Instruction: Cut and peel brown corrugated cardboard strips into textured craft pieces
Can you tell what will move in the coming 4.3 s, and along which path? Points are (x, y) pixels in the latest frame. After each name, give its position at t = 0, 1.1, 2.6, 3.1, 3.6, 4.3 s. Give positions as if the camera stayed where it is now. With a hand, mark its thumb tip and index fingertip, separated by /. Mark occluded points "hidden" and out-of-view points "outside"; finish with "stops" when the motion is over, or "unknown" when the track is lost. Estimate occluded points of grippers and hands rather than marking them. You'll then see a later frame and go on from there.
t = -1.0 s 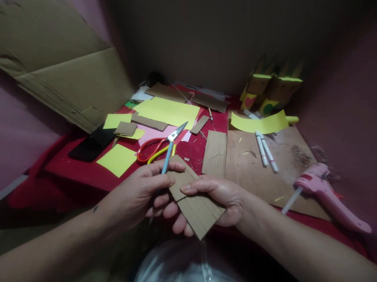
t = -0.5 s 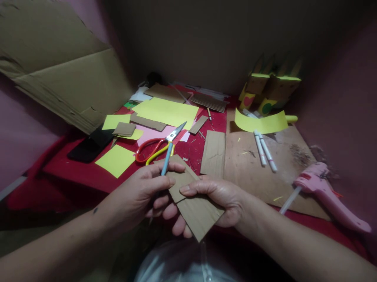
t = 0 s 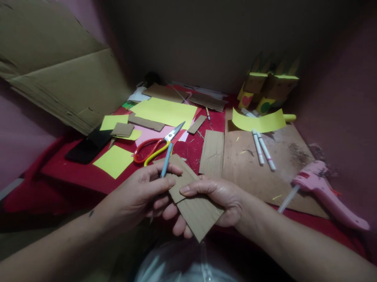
light blue pencil: (161, 181) (160, 172) hidden hidden hidden (147, 165)
large cardboard strip: (195, 200) (194, 192) (185, 185) (186, 184) (188, 179) (191, 177)
small cardboard rectangle: (178, 186) (181, 181) (175, 188) (177, 187) (179, 180) (177, 172)
right hand: (184, 190)/(164, 207) (186, 184)/(168, 202) (179, 198)/(170, 191) (181, 196)/(173, 190) (181, 189)/(172, 186) (181, 178)/(173, 177)

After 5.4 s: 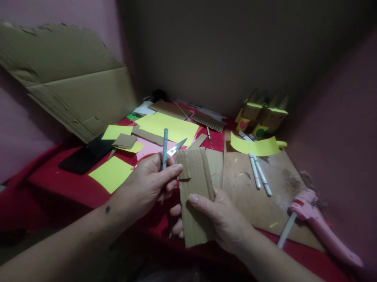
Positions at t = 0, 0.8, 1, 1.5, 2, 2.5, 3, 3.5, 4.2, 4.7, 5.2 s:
light blue pencil: (164, 161) (176, 173) (181, 165) (213, 142) (206, 153) stops
large cardboard strip: (197, 197) (204, 214) (211, 207) (238, 190) (229, 195) (229, 195) (229, 190) (229, 189) (228, 194) stops
small cardboard rectangle: (184, 166) (193, 182) (199, 173) (225, 153) (217, 163) stops
left hand: (184, 164)/(174, 170) (196, 180)/(185, 185) (203, 172)/(193, 165) (229, 153)/(226, 141) (222, 161)/(218, 153) (221, 162)/(218, 153) (227, 162)/(223, 152) (223, 160)/(221, 152) (223, 161)/(218, 155) stops
right hand: (188, 196)/(178, 192) (195, 190)/(192, 175) (202, 181)/(198, 165) (227, 160)/(223, 151) (220, 169)/(215, 160) stops

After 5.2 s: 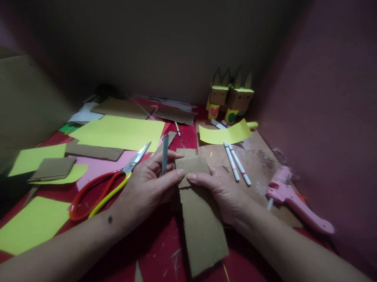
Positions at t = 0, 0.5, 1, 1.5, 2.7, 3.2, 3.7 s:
light blue pencil: (164, 166) (162, 169) (157, 176) (158, 175) (159, 167) (123, 156) (113, 195)
large cardboard strip: (200, 212) (199, 208) (198, 205) (198, 204) (202, 216) stops
left hand: (189, 171)/(184, 161) (187, 171)/(184, 158) (188, 173)/(184, 157) (185, 172)/(182, 161) (187, 173)/(182, 165) (138, 136)/(163, 155) (172, 188)/(181, 192)
right hand: (187, 178)/(181, 167) (186, 177)/(182, 168) (187, 179)/(181, 169) (187, 180)/(180, 167) (188, 182)/(180, 174) (188, 179)/(186, 172) (189, 178)/(188, 171)

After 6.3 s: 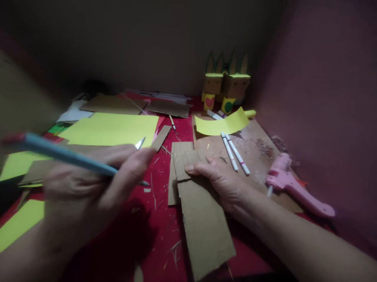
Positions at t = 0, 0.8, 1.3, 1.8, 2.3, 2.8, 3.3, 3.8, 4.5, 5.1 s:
light blue pencil: (88, 164) (122, 150) (133, 146) (144, 149) (137, 149) (152, 161) (153, 161) (154, 162) (153, 163) (151, 162)
large cardboard strip: (203, 210) (184, 182) (183, 176) (183, 177) (187, 166) (188, 161) stops
small cardboard rectangle: (182, 167) (170, 153) (163, 146) (163, 148) (162, 150) (176, 163) (177, 162) (176, 162) stops
right hand: (183, 170)/(183, 162) (182, 187)/(171, 172) (183, 186)/(174, 169) (179, 183)/(172, 166) (183, 176)/(176, 159) (185, 171)/(178, 152) stops

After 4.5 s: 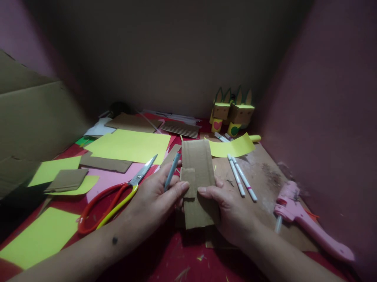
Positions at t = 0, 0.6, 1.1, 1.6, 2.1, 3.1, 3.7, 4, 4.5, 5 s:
light blue pencil: (168, 182) (167, 181) (168, 180) (169, 181) (168, 182) (153, 163) (154, 164) (154, 162) (154, 164) (168, 180)
large cardboard strip: (199, 184) (198, 184) (198, 185) (197, 184) (197, 184) (193, 192) (193, 193) (193, 194) (193, 195) (201, 182)
small cardboard rectangle: (188, 183) (187, 181) (187, 181) (187, 182) (187, 182) (176, 161) (177, 162) (176, 163) (176, 163) (191, 182)
left hand: (190, 181)/(189, 168) (191, 179)/(189, 170) (189, 180)/(186, 183) (191, 181)/(184, 189) (189, 182)/(184, 192) (175, 159)/(167, 173) (175, 161)/(167, 172) (174, 160)/(166, 172) (174, 161)/(165, 174) (187, 178)/(181, 193)
right hand: (198, 193)/(190, 177) (197, 194)/(189, 175) (196, 195)/(188, 176) (196, 197)/(187, 178) (197, 198)/(188, 177) (191, 204)/(184, 185) (194, 205)/(185, 185) (194, 206)/(185, 185) (194, 206)/(185, 186) (200, 191)/(192, 177)

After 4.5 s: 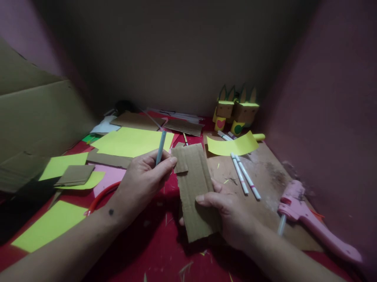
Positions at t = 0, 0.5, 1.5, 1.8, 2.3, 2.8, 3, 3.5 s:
light blue pencil: (158, 161) (173, 176) (174, 179) (175, 178) (175, 177) stops
large cardboard strip: (197, 192) (204, 179) (204, 181) (205, 180) (204, 182) (201, 185) stops
small cardboard rectangle: (180, 160) (194, 179) (195, 179) (194, 178) (195, 180) (191, 184) stops
left hand: (178, 158)/(169, 171) (191, 175)/(184, 189) (194, 178)/(190, 190) (193, 177)/(189, 190) (195, 177)/(191, 182) (197, 179)/(198, 178) (198, 180)/(201, 173) (197, 179)/(198, 178)
right hand: (197, 202)/(188, 183) (204, 187)/(195, 174) (196, 188)/(190, 173) (196, 187)/(190, 174) (194, 185)/(189, 176) (193, 194)/(187, 177) (192, 198)/(185, 183) (193, 195)/(185, 181)

